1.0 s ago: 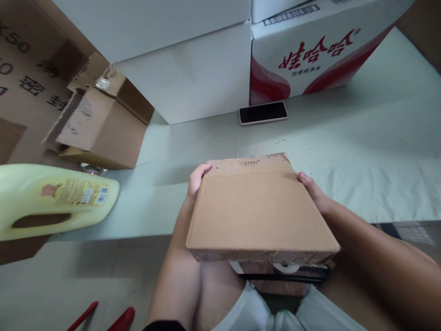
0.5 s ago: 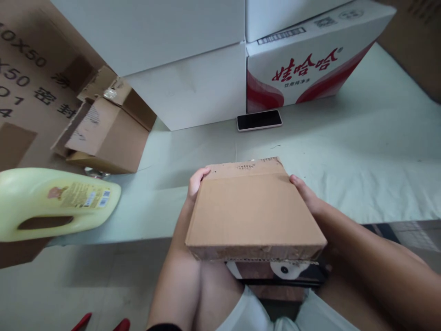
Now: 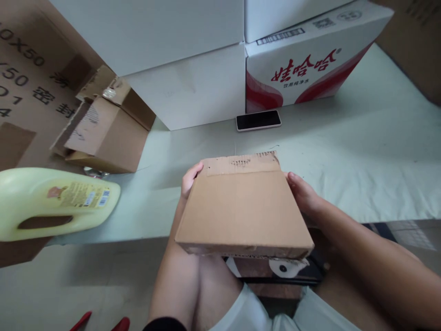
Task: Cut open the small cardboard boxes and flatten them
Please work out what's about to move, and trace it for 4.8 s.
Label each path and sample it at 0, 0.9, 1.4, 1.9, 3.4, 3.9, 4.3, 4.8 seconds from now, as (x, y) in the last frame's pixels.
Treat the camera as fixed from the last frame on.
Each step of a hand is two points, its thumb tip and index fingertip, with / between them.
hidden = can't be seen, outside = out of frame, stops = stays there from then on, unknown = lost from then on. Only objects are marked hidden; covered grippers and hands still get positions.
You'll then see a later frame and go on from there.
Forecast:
small flat brown cardboard box: (241, 207) (265, 171) (234, 148) (221, 151) (239, 161) (245, 180) (248, 179) (249, 179)
left hand: (205, 162)/(207, 175) (212, 160)/(221, 163) (178, 156)/(184, 149) (173, 165)/(183, 158) (202, 194)/(197, 167) (197, 166)/(206, 161) (203, 164)/(211, 161) (207, 163)/(211, 161)

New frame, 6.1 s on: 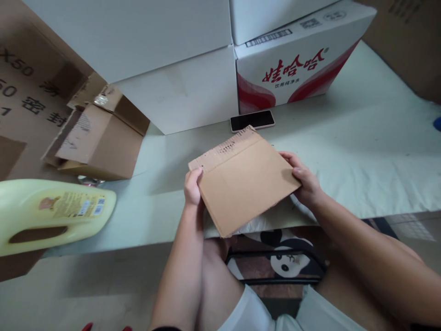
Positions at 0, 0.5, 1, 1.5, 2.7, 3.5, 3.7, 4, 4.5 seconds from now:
small flat brown cardboard box: (245, 181) (245, 181) (245, 181) (246, 182) (246, 181) (246, 181) (246, 181) (239, 180) (231, 164)
left hand: (201, 167)/(209, 165) (202, 167)/(209, 166) (203, 168)/(210, 166) (203, 168)/(208, 168) (202, 168)/(206, 170) (202, 168)/(208, 167) (206, 168)/(211, 167) (194, 165)/(203, 162) (188, 167)/(194, 160)
right hand: (290, 169)/(275, 156) (290, 169)/(276, 157) (291, 169)/(276, 158) (291, 169)/(276, 158) (291, 168)/(276, 159) (291, 169)/(276, 159) (293, 167)/(276, 159) (299, 167)/(276, 160) (272, 180)/(269, 174)

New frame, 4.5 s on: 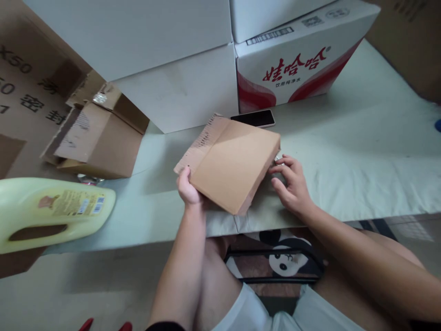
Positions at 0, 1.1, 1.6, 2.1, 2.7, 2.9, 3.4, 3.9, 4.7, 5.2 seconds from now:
small flat brown cardboard box: (230, 164) (236, 146) (229, 149) (223, 152) (216, 152) stops
white utility knife: (278, 162) (278, 162) (287, 169) (286, 168) (276, 169) (276, 170) (274, 180) (273, 180) (274, 175) (273, 175)
left hand: (187, 167)/(193, 159) (208, 163)/(212, 162) unknown
right hand: (271, 180)/(269, 175) (278, 171)/(281, 147) (282, 167)/(283, 154) (287, 173)/(284, 179) (273, 178)/(267, 172) (276, 173)/(267, 169) (269, 181)/(259, 177) (269, 182)/(262, 182) (275, 178)/(271, 179) (275, 177)/(270, 179)

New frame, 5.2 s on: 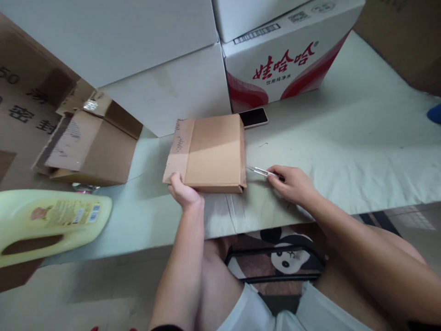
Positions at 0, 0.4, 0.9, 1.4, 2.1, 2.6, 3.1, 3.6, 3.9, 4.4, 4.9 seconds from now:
small flat brown cardboard box: (208, 154) (208, 154) (208, 153) (211, 152) (211, 152) (211, 153) (224, 152) (223, 151) (223, 149) (229, 150) (231, 150)
white utility knife: (267, 174) (267, 174) (267, 175) (266, 175) (266, 174) (273, 165) (266, 160) (266, 160) (266, 160) (266, 160) hidden
left hand: (176, 173)/(175, 174) (177, 173)/(176, 172) (178, 172)/(179, 171) (184, 172)/(184, 171) (183, 172)/(184, 170) (183, 172)/(183, 171) (195, 168)/(197, 166) (194, 168)/(197, 164) (194, 168)/(198, 165) (208, 170)/(207, 167) (188, 169)/(198, 170)
right hand: (269, 176)/(265, 178) (268, 177)/(265, 178) (267, 179)/(266, 180) (265, 181)/(265, 179) (264, 181)/(265, 179) (278, 170)/(270, 163) (263, 183)/(254, 169) (261, 181)/(254, 167) (262, 183)/(259, 155) (259, 188)/(262, 153) (267, 178)/(264, 156)

